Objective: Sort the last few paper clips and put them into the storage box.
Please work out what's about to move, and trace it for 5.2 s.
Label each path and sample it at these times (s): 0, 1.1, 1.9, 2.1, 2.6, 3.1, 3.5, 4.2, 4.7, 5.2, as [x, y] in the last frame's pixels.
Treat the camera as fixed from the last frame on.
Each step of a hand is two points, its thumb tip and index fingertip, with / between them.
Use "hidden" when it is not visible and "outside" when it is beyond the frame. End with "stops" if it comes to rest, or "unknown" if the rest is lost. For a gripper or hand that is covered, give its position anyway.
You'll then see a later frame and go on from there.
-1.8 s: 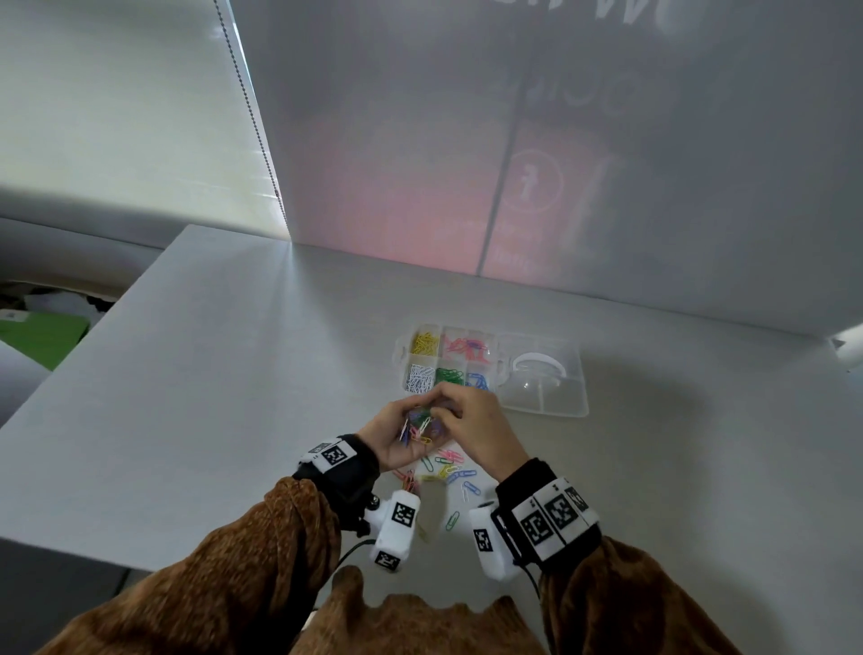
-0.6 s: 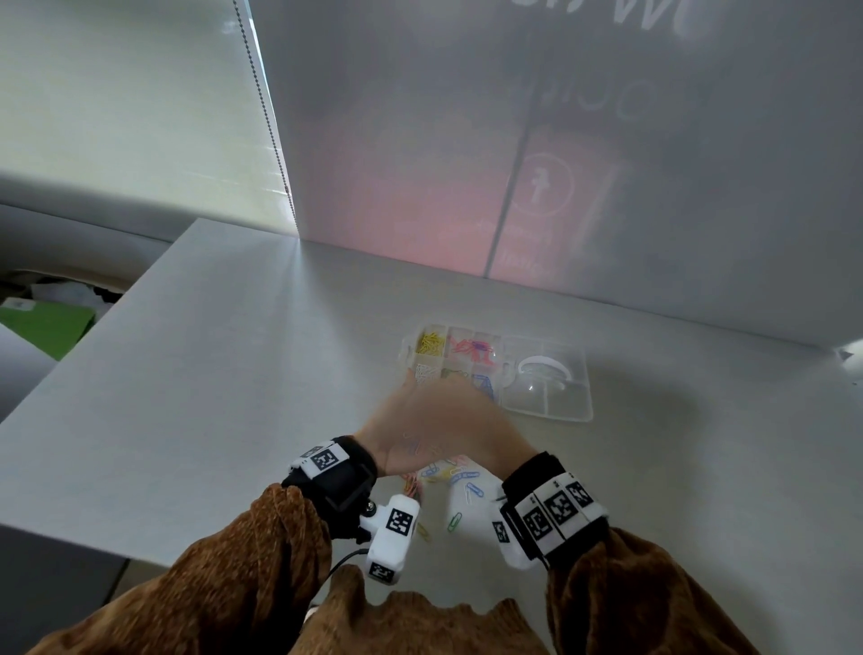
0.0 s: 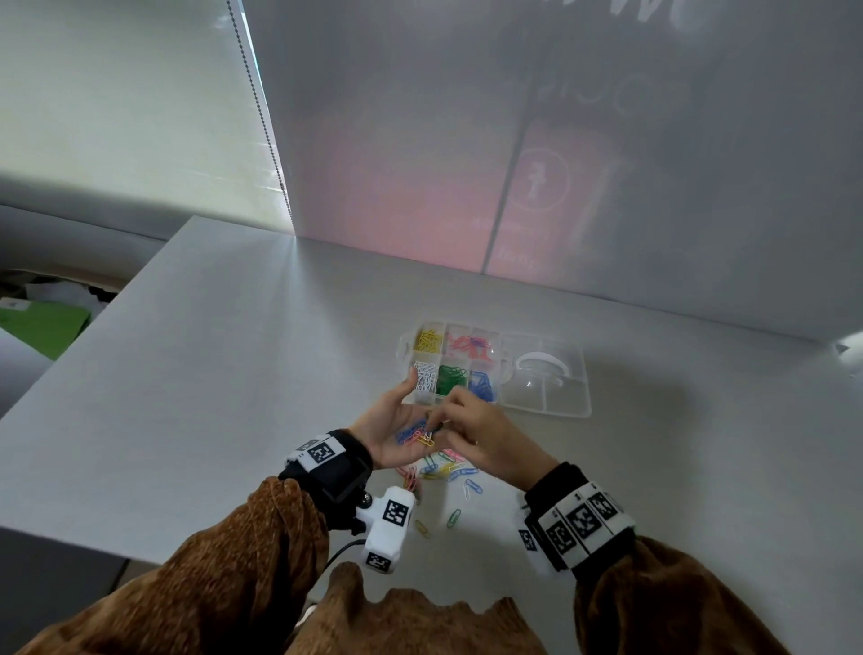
handful of colored paper clips: [414, 434] [382, 435] [395, 435] [400, 438] [402, 438] [400, 437] [400, 437] [403, 436] [402, 431] [399, 430]
left hand: [420, 370]/[471, 413] [377, 384]/[432, 425] [395, 375]/[447, 421] [402, 376]/[457, 425] [405, 368]/[458, 416] [404, 367]/[460, 409] [402, 365]/[457, 423] [427, 377]/[463, 410] [398, 365]/[459, 413] [402, 361]/[437, 406]
right hand: [443, 427]/[430, 426] [427, 361]/[412, 357] [442, 380]/[435, 379] [420, 412]/[421, 411] [420, 426]/[426, 415] [426, 413]/[423, 412] [426, 428]/[427, 424] [436, 410]/[437, 407] [463, 370]/[453, 374] [418, 431]/[424, 422]

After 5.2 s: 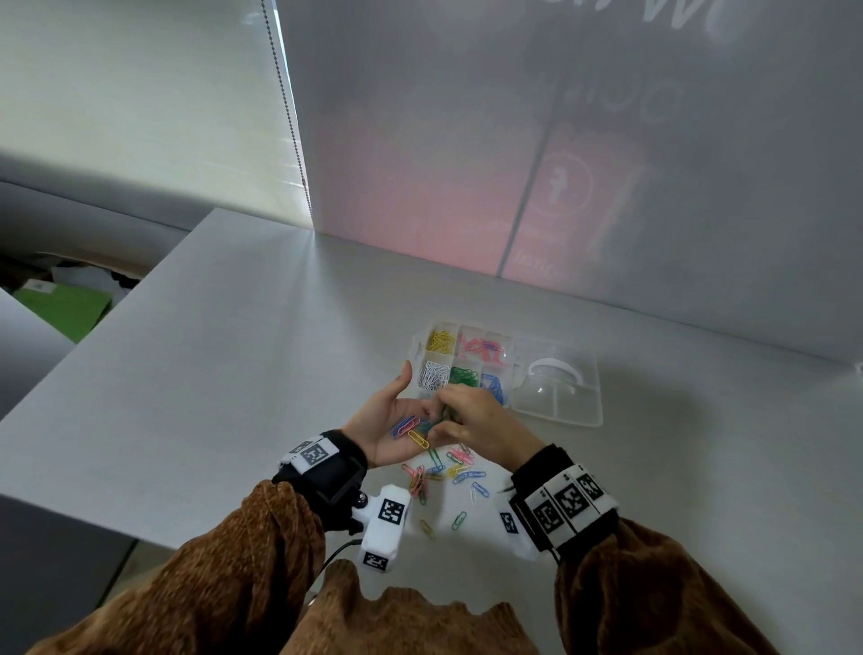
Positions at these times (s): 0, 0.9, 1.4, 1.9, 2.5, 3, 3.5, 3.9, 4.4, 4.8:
handful of colored paper clips: [410, 429] [410, 430] [401, 432] [391, 431] [399, 432] [395, 427] [397, 419] [394, 415] [400, 423] [400, 425]
left hand: [415, 360]/[449, 407] [412, 362]/[471, 405] [402, 367]/[460, 404] [390, 373]/[442, 418] [399, 369]/[455, 406] [392, 367]/[448, 409] [390, 360]/[446, 399] [385, 357]/[447, 400] [401, 359]/[460, 401] [396, 359]/[452, 396]
right hand: [429, 432]/[435, 422] [431, 413]/[434, 408] [417, 416]/[420, 416] [476, 375]/[475, 370] [430, 407]/[433, 406] [462, 371]/[463, 370] [458, 379]/[450, 380] [452, 386]/[452, 387] [433, 399]/[435, 400] [425, 397]/[414, 388]

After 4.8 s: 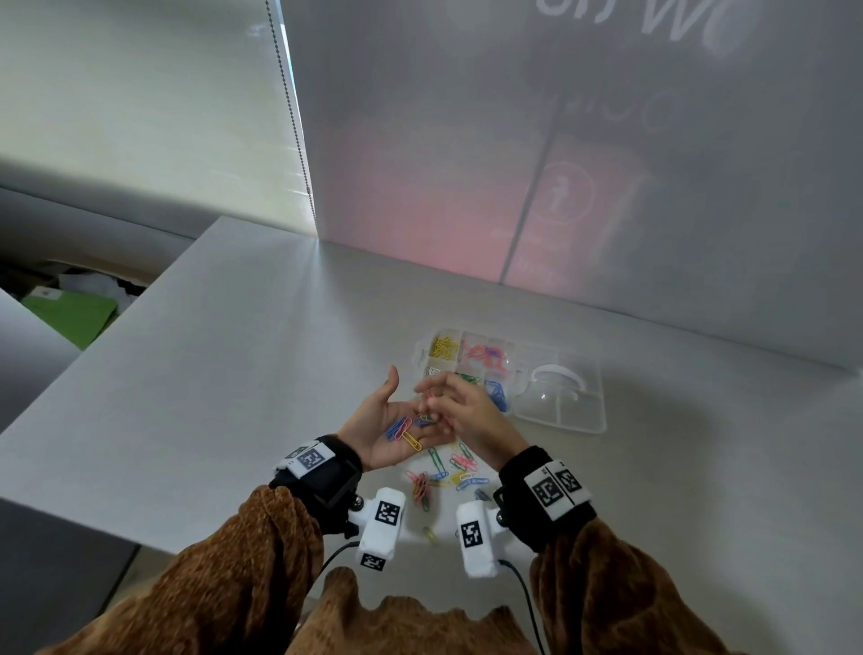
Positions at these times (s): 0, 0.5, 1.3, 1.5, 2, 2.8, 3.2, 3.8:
handful of colored paper clips: [403, 431] [401, 437] [403, 436] [406, 432] [406, 436] [404, 434] [406, 435] [480, 397]
left hand: [399, 365]/[455, 403] [392, 368]/[447, 411] [403, 393]/[446, 425] [402, 383]/[449, 420] [407, 376]/[458, 408] [391, 376]/[460, 404] [416, 398]/[443, 427] [480, 375]/[484, 386]
right hand: [428, 403]/[418, 394] [411, 428]/[413, 421] [483, 359]/[490, 359] [497, 348]/[494, 350] [428, 418]/[422, 412] [420, 433]/[414, 426] [456, 402]/[454, 403] [540, 425]/[518, 429]

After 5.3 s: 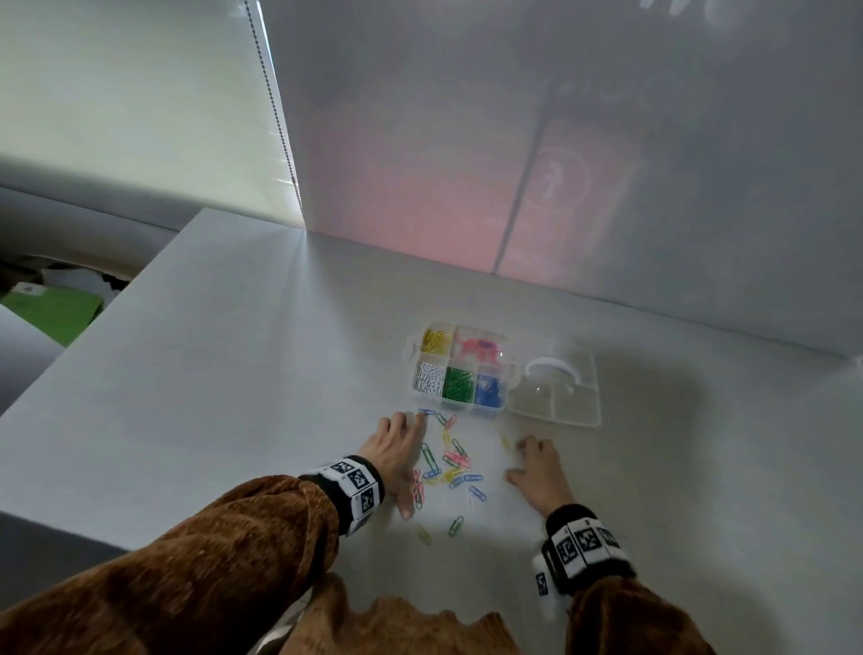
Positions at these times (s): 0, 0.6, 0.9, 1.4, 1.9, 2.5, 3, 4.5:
handful of colored paper clips: hidden hidden hidden hidden [449, 418] [427, 431] [435, 424] [397, 419]
left hand: [412, 518]/[423, 412] [404, 476]/[409, 423] [405, 510]/[412, 441] [428, 456]/[430, 450] [438, 429]/[451, 425] [441, 407]/[472, 413] [426, 368]/[479, 404] [372, 386]/[423, 401]
right hand: [510, 477]/[517, 452] [465, 468]/[443, 452] [468, 514]/[472, 446] [447, 466]/[446, 450] [446, 423]/[451, 417] [441, 399]/[438, 400] [434, 417]/[439, 413] [451, 348]/[449, 348]

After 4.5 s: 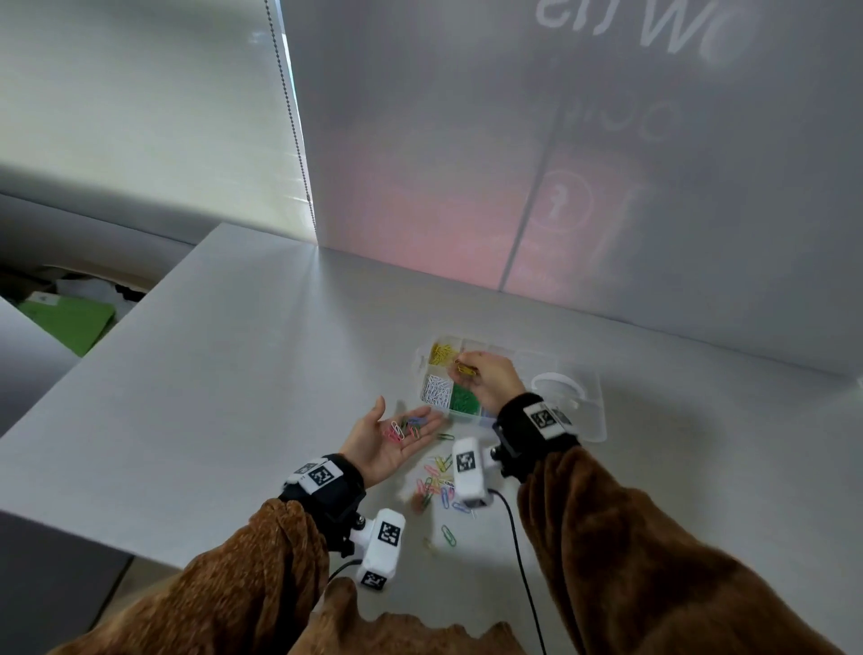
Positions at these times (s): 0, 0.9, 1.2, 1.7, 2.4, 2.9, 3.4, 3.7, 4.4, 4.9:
handful of colored paper clips: [406, 429] [413, 428] [420, 425] [430, 431] [434, 440] [422, 445] [419, 435] [425, 432] hidden hidden
left hand: [382, 396]/[432, 412] [401, 392]/[447, 414] [407, 388]/[453, 411] [411, 384]/[467, 415] [422, 384]/[475, 421] [413, 391]/[463, 431] [400, 383]/[455, 422] [401, 377]/[461, 410] [428, 408]/[425, 417] [478, 314]/[475, 342]
right hand: [459, 361]/[457, 360] [431, 421]/[437, 417] [478, 396]/[479, 394] [457, 421]/[448, 412] [444, 430]/[448, 426] [436, 438]/[441, 435] [462, 381]/[461, 384] [428, 435]/[430, 418] [500, 430]/[500, 428] [526, 431]/[509, 405]

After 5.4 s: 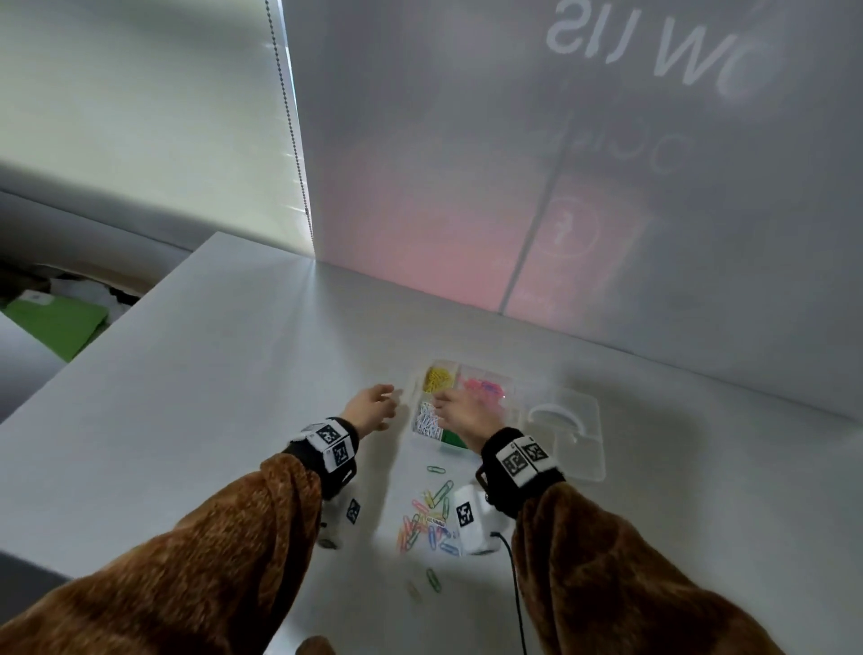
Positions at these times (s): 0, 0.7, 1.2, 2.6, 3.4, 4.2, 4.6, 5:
pile of mixed-color paper clips: [427, 521] [427, 521] [427, 521] [434, 518] [422, 553] stops
left hand: [391, 403]/[390, 390] [409, 423]/[399, 388] [384, 433]/[384, 413] [423, 511]/[431, 482] [430, 493]/[453, 493] [435, 432]/[470, 466] [423, 416]/[479, 464] [418, 417]/[477, 462]
right hand: [441, 408]/[431, 402] [491, 381]/[490, 381] [508, 377]/[508, 377] [435, 527]/[436, 482] [451, 491]/[454, 486] [416, 489]/[423, 484] [462, 463]/[459, 456] [437, 469]/[441, 467]

